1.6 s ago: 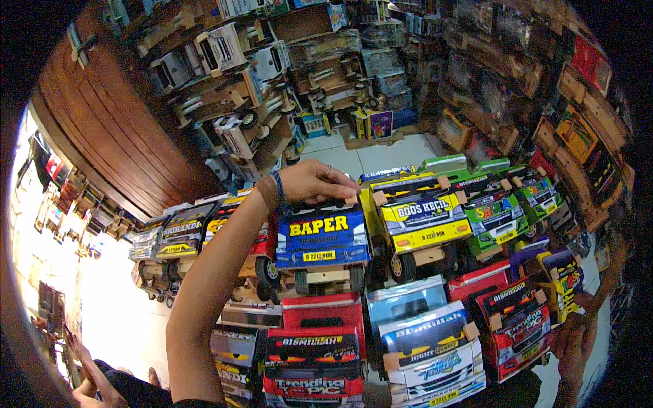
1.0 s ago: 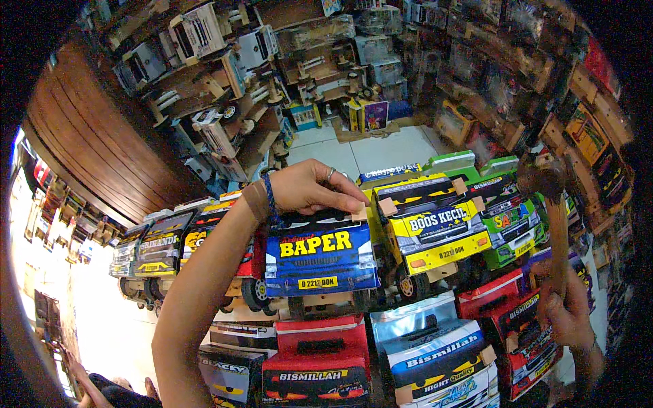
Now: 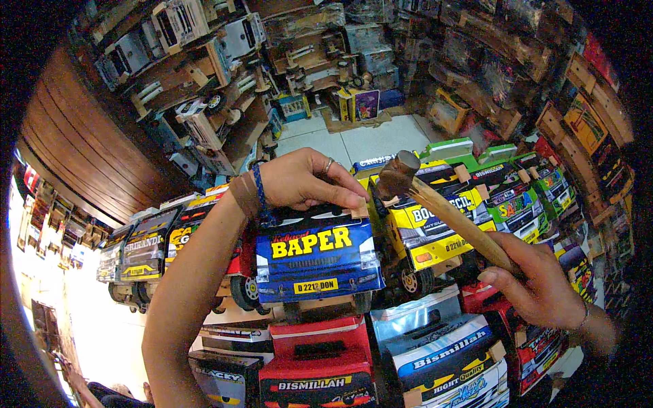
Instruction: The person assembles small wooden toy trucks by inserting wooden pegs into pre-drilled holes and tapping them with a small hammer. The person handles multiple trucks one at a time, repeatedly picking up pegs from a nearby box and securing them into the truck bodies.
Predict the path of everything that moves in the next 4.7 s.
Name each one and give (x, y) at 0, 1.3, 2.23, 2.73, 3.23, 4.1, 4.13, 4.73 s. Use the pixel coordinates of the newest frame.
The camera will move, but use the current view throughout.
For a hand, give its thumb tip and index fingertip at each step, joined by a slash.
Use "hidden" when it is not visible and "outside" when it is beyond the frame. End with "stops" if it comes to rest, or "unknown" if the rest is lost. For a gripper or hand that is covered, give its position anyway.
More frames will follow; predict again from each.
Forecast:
hammer with wooden handle: (446, 211) (421, 225) (397, 223) (393, 230) (400, 227) (578, 144) (614, 173) hidden
left hand: (364, 205)/(360, 204) (356, 206)/(361, 201) (350, 207)/(365, 195) (342, 208)/(359, 198) (343, 207)/(355, 199) (360, 206)/(365, 196) (358, 206)/(363, 196) (307, 168)/(311, 165)
right hand: (485, 278)/(482, 242) (475, 279)/(461, 230) (464, 282)/(439, 231) (460, 283)/(433, 233) (468, 281)/(440, 235) (562, 243)/(583, 183) (585, 243)/(601, 188) (620, 304)/(618, 303)

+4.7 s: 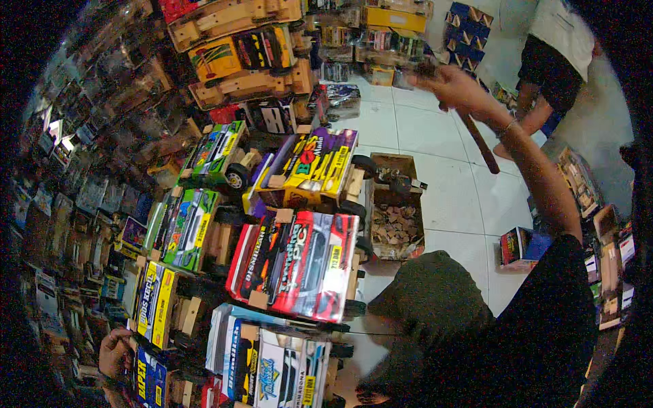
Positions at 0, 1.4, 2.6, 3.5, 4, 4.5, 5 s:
hammer with wooden handle: (461, 112) (396, 161) (374, 137) (425, 170) (401, 137) (318, 111) (132, 261)
small square wooden peg: hidden hidden (265, 171) (130, 386) (138, 379) stops
left hand: (122, 341)/(126, 334) (101, 360)/(104, 362) (145, 388)/(121, 339) (126, 388)/(125, 382) (134, 380)/(134, 375) stops
right hand: (413, 87)/(418, 87) (393, 167)/(393, 160) (318, 182)/(303, 164) (410, 140)/(362, 92) (417, 175)/(392, 137) (330, 162)/(307, 115) (151, 296)/(128, 256)

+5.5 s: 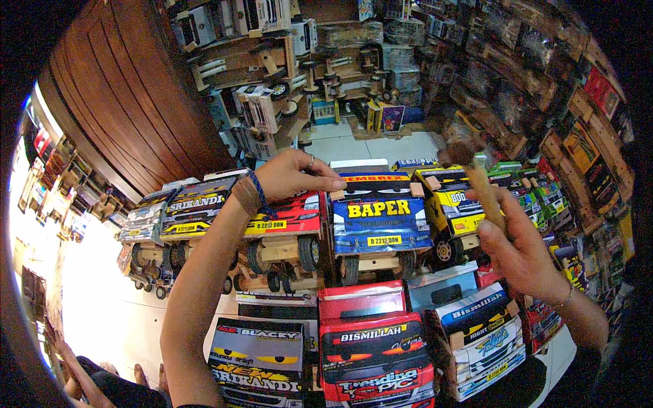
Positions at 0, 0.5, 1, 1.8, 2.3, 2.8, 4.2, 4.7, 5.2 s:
hammer with wooden handle: (484, 192) (432, 186) (412, 188) (395, 194) (395, 192) (404, 170) (388, 196) (611, 158) (591, 373)
left hand: (338, 187)/(337, 186) (338, 184)/(337, 188) (337, 184)/(337, 185) (339, 184)/(338, 183) (337, 183)/(336, 183) (337, 182)/(338, 182) (336, 180)/(336, 180) (330, 174)/(329, 177) (293, 162)/(296, 168)
right hand: (481, 225)/(473, 193) (448, 222)/(441, 200) (437, 216)/(426, 180) (429, 227)/(409, 188) (427, 226)/(407, 183) (428, 220)/(409, 170) (427, 226)/(399, 182) (592, 184)/(593, 149) (601, 335)/(603, 326)

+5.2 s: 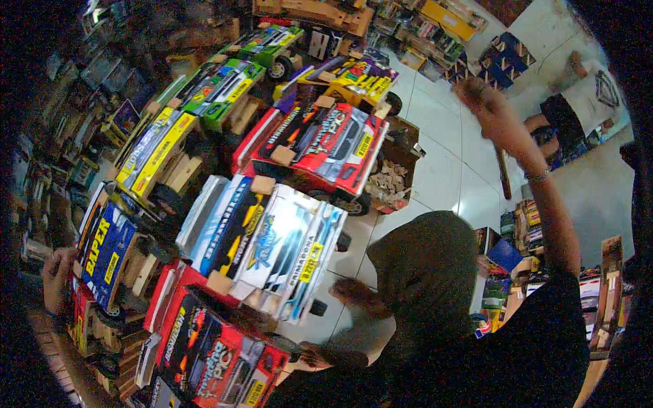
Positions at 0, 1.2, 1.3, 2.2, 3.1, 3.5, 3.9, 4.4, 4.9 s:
hammer with wooden handle: (494, 138) (388, 157) (402, 147) (256, 253) (433, 157) (426, 169) (433, 174) (395, 147) (283, 238)
small square wooden peg: hidden hidden hidden (208, 353) (203, 314) (215, 314) (214, 305) (212, 304) (208, 301)
left hand: (66, 257)/(73, 257) (80, 357)/(75, 343) (87, 353)/(82, 339) (227, 370)/(155, 296) (195, 322)/(199, 297) (208, 320)/(209, 300) (209, 315)/(207, 294) (209, 314)/(208, 291) (207, 312)/(205, 286)
right hand: (462, 96)/(458, 87) (382, 169)/(380, 158) (395, 158)/(393, 152) (240, 343)/(211, 278) (397, 192)/(377, 159) (383, 230)/(361, 171) (380, 241)/(362, 174) (367, 239)/(357, 156) (344, 264)/(295, 234)

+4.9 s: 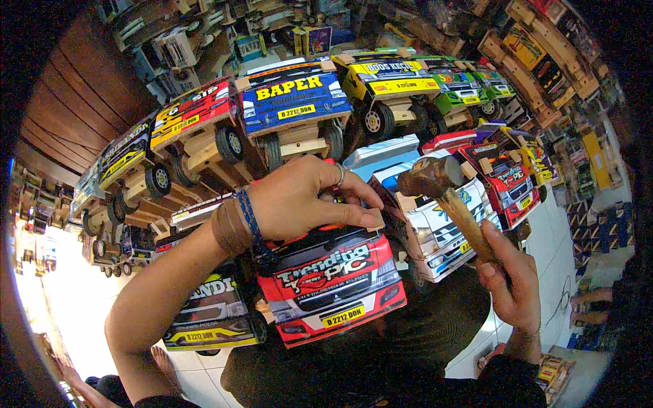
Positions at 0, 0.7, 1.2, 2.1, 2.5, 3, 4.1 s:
hammer with wooden handle: (464, 221) (416, 249) (428, 237) (455, 217) (580, 237) (540, 231) (530, 227)
left hand: (375, 224)/(373, 207) (362, 219)/(371, 208) (352, 221)/(372, 207) (365, 222)/(373, 207) (353, 219)/(355, 195) (323, 203)/(320, 191) (334, 204)/(323, 191)
right hand: (482, 270)/(481, 224) (469, 285)/(447, 248) (470, 280)/(451, 241) (488, 265)/(485, 220) (593, 212)/(587, 191) (537, 226)/(538, 236) (522, 228)/(525, 222)

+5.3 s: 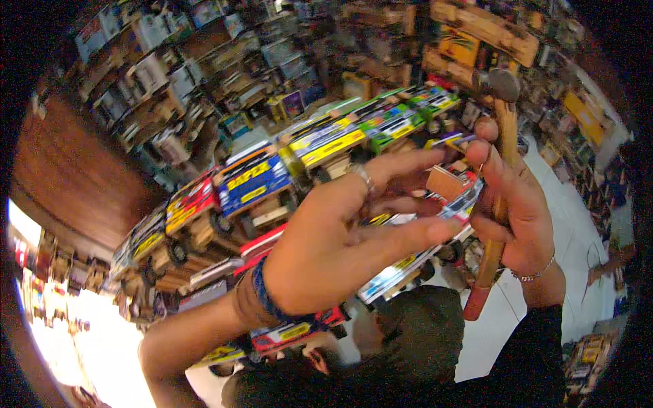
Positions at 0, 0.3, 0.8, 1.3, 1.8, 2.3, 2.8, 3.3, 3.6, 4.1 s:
hammer with wooden handle: (504, 173) (470, 207) (490, 197) (467, 228) (376, 259) (380, 253) (345, 279) (351, 304) (343, 308) (322, 305)
small square wooden peg: (445, 184) (296, 266) (245, 302) (245, 302) (246, 304) (246, 308) (246, 309) (247, 309) (249, 310) (248, 304)
left hand: (433, 240)/(434, 160) (286, 272)/(283, 245) (240, 295)/(245, 290) (242, 298)/(247, 293) (242, 301)/(247, 296) (243, 304)/(247, 298) (244, 305)/(247, 299) (245, 306)/(248, 300) (246, 307)/(249, 300) (244, 298)/(247, 294)
right hand: (495, 151)/(473, 124) (464, 193)/(433, 167) (470, 223)/(466, 200) (427, 279)/(438, 229) (393, 293)/(377, 250) (396, 285)/(378, 247) (387, 294)/(340, 267) (397, 319)/(358, 294) (385, 335)/(352, 297) (352, 342)/(342, 305)

